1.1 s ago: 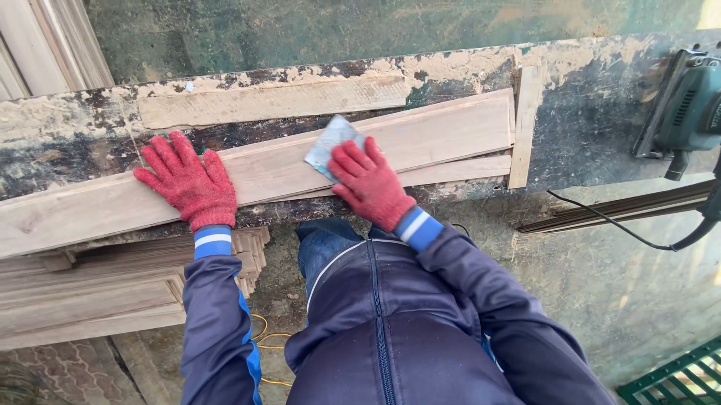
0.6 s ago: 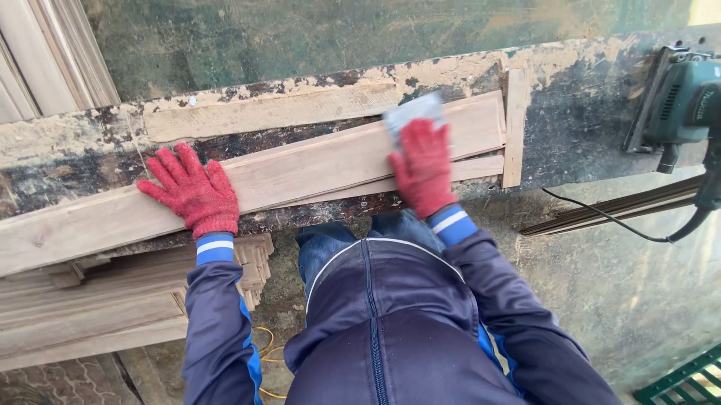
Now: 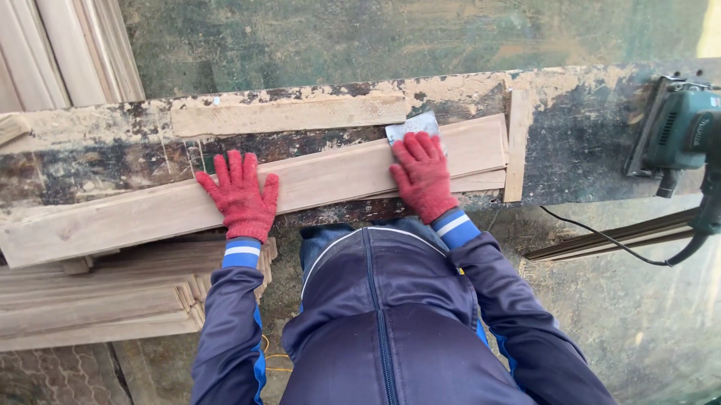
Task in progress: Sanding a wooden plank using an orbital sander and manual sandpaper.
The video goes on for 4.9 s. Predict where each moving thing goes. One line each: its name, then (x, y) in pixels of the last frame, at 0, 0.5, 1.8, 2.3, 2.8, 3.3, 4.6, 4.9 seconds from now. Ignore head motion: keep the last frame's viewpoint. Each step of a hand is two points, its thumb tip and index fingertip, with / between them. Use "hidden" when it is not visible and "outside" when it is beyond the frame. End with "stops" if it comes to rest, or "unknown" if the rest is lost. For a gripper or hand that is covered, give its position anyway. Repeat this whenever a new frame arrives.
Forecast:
blue-grey sandpaper piece: (415, 137) (388, 166) (93, 248) outside (44, 249) (23, 255) (204, 216) (276, 209)
long pale wooden plank: (270, 187) (270, 187) (224, 204) (207, 201) (201, 205) (196, 202) (228, 195) (231, 198)
left hand: (276, 178)/(251, 156) (269, 176)/(243, 154) outside outside outside outside (138, 184)/(120, 171) (149, 185)/(136, 171)
right hand: (390, 166)/(394, 144) (383, 186)/(372, 170) (102, 271)/(82, 242) (3, 273)/outside (57, 273)/(34, 246) (39, 268)/(3, 255) (210, 232)/(192, 207) (277, 221)/(268, 196)

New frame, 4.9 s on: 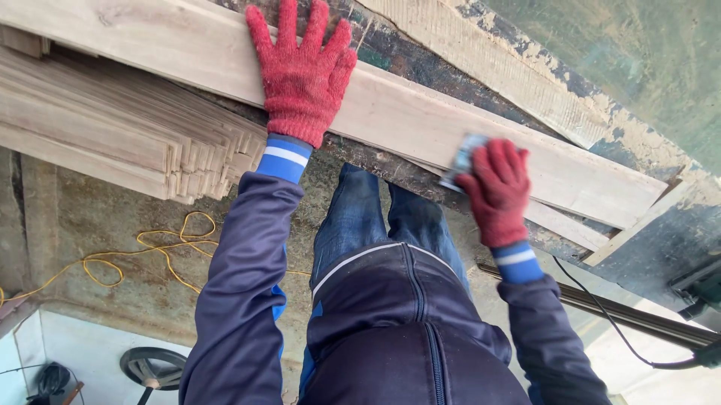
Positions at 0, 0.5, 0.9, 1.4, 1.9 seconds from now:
blue-grey sandpaper piece: (469, 164) (437, 148) (624, 219) (525, 182) (568, 201)
long pale wooden plank: (349, 100) (385, 107) (411, 113) (454, 126) (461, 129)
left hand: (352, 51)/(346, 22) (361, 53)/(367, 28) (474, 83)/(457, 89) (498, 94)/(487, 102) (498, 95)/(488, 102)
right hand: (455, 175)/(473, 147) (430, 164)/(440, 131) (610, 227)/(632, 209) (518, 195)/(529, 167) (556, 210)/(573, 186)

